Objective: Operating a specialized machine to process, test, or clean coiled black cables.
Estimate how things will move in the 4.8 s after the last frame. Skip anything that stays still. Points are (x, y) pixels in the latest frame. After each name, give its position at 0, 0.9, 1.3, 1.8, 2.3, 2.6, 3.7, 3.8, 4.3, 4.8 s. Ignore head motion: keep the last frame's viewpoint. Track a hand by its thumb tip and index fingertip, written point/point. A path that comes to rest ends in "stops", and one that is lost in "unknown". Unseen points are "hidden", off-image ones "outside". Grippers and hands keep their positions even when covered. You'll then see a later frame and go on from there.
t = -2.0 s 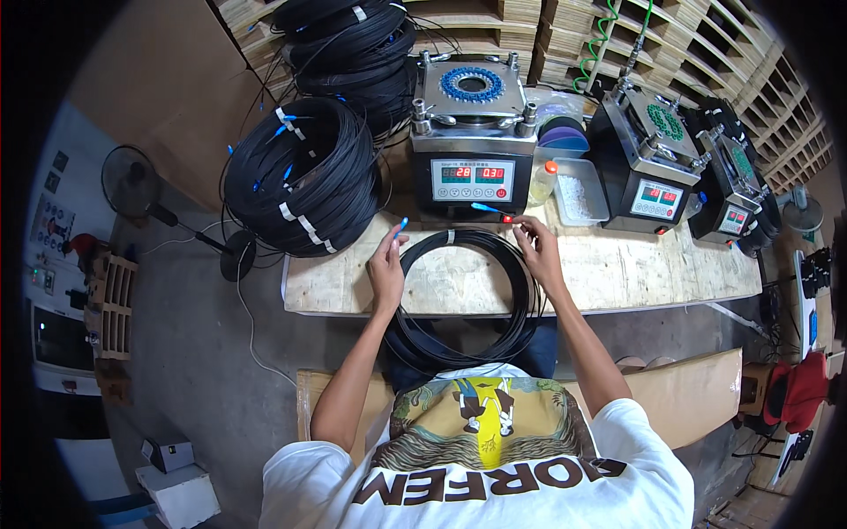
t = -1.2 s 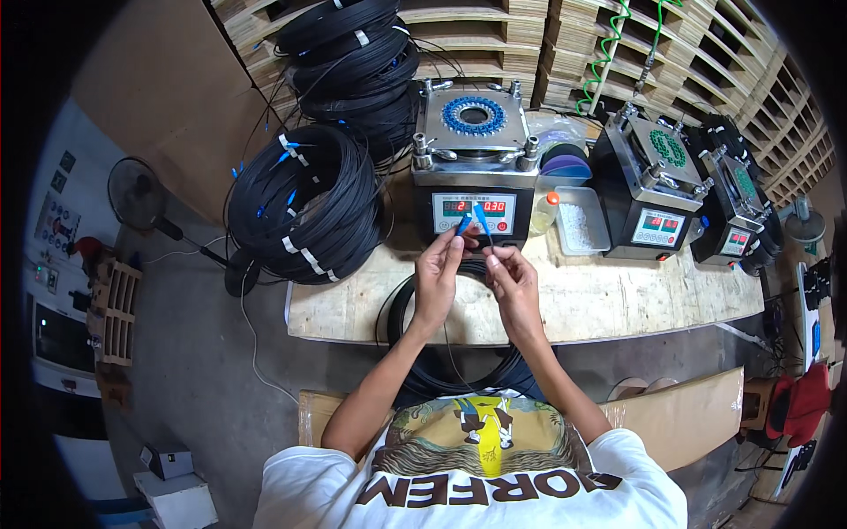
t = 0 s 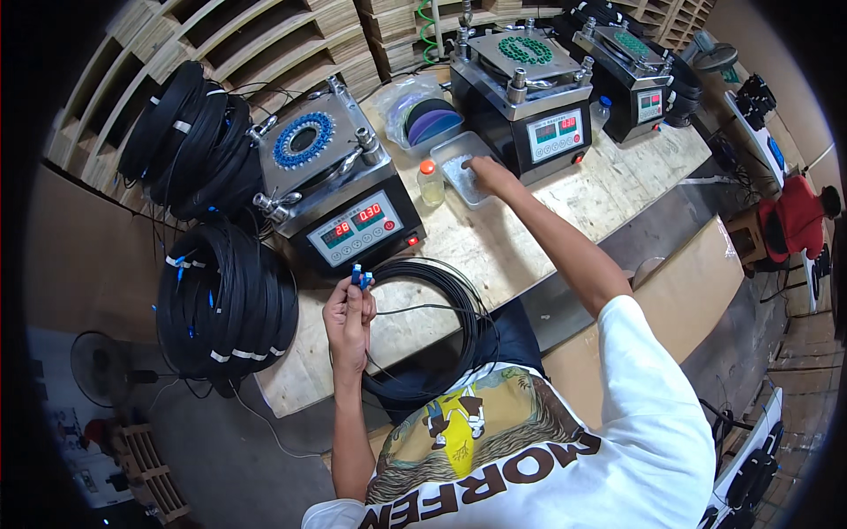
black cable coil with blue connectors: (421, 331) (409, 331) (392, 343) (387, 350) (388, 344) (407, 335) (403, 335) (398, 342) (386, 344) (385, 344)
left hand: (360, 285)/(374, 275) (370, 289)/(377, 294) (375, 288)/(379, 279) (380, 287)/(381, 279) (385, 284)/(385, 278) (372, 290)/(378, 285) (378, 288)/(384, 282) (380, 286)/(385, 279) stops
right hand: (484, 177)/(474, 168) (468, 168)/(467, 163) (420, 237)/(412, 224) (406, 269)/(400, 257) (408, 274)/(398, 260) (440, 199)/(432, 185) (454, 183)/(452, 178) (437, 206)/(434, 200) (406, 258)/(399, 249) (405, 261)/(397, 250)

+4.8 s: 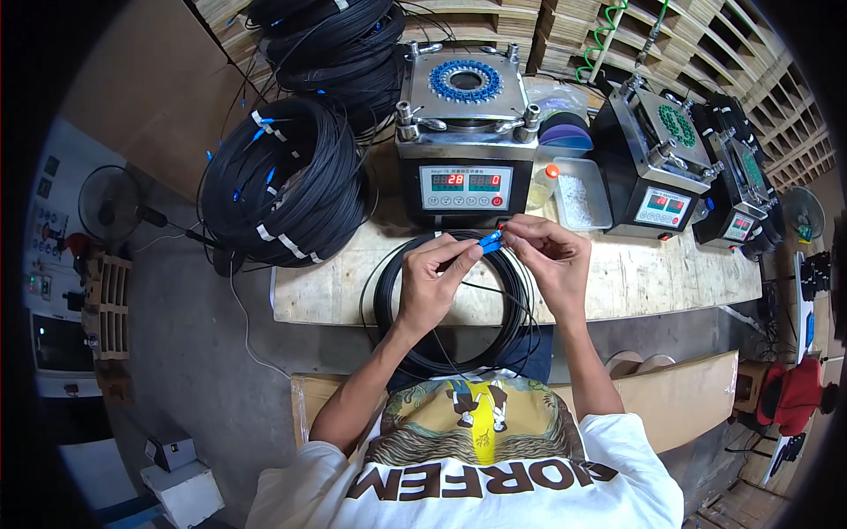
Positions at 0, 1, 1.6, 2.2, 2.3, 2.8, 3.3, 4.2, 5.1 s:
black cable coil with blue connectors: (451, 304) (452, 304) (450, 303) (452, 301) (452, 300) (454, 305) (454, 318) (448, 318) (424, 296)
left hand: (482, 251)/(481, 246) (409, 227)/(426, 227) (344, 281)/(346, 276) (379, 254)/(382, 250) (394, 258)/(385, 247) (397, 285)/(392, 248) (396, 296)/(398, 259) (409, 283)/(396, 285) (379, 234)/(358, 226)
right hand: (515, 240)/(513, 226) (490, 274)/(478, 258) (570, 252)/(563, 251) (519, 248)/(522, 246) (512, 249)/(524, 252) (507, 272)/(516, 264) (501, 284)/(507, 269) (484, 273)/(494, 259) (470, 223)/(453, 185)

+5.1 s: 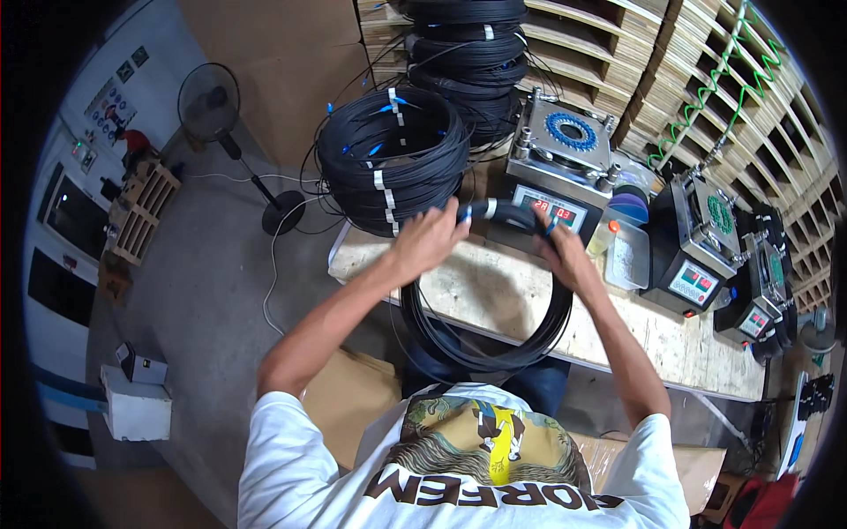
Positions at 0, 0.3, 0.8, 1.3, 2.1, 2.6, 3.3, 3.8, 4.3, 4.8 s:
black cable coil with blue connectors: (486, 287) (418, 141) (392, 120) stops
left hand: (469, 221)/(451, 210) (392, 56)/(381, 53) (365, 77)/(354, 93) (366, 86)/(367, 82) (361, 115)/(356, 90) (351, 125)/(354, 111) (368, 190)/(380, 146) (370, 182)/(377, 158) (379, 132)/(385, 125) (346, 110)/(349, 98)
right hand: (542, 240)/(540, 204) (486, 70)/(470, 32) (424, 78)/(419, 64) (416, 83)/(407, 71) (413, 95)/(401, 68) (435, 102)/(423, 75) (432, 102)/(423, 74) (431, 103)/(423, 73) (433, 101)/(428, 73) (435, 97)/(440, 79)

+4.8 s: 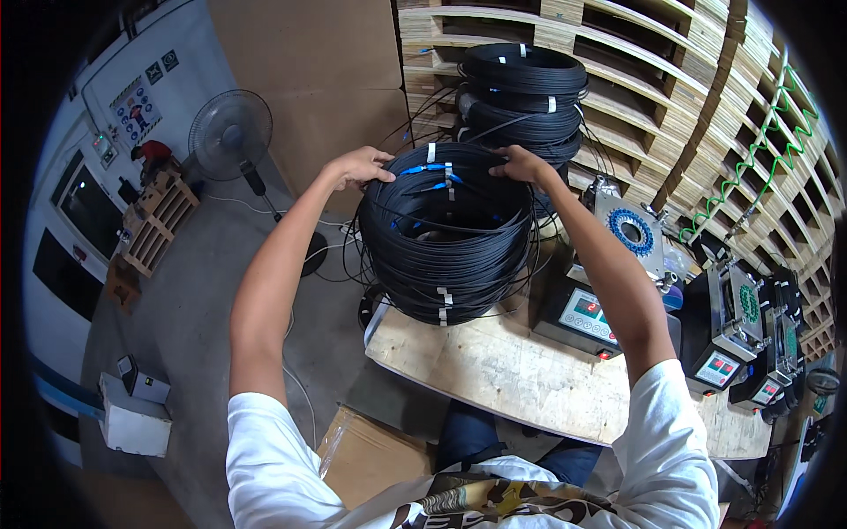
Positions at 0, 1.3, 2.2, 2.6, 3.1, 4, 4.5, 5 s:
black cable coil with blue connectors: (446, 202) (593, 298) hidden hidden hidden hidden hidden hidden
black cable coil with white tape: hidden (797, 374) (797, 374) (783, 374) (786, 377) (804, 362) hidden (823, 367)
left hand: (399, 179)/(400, 162) (732, 285)/(724, 276) (819, 348)/(817, 340) (781, 355)/(778, 333) (787, 358)/(790, 336) (800, 365)/(791, 339) unknown
right hand: (494, 174)/(497, 150) (780, 368)/(783, 346) (806, 426)/(805, 426) (788, 397)/(787, 404) (786, 399)/(788, 399) (806, 373)/(805, 374) unknown

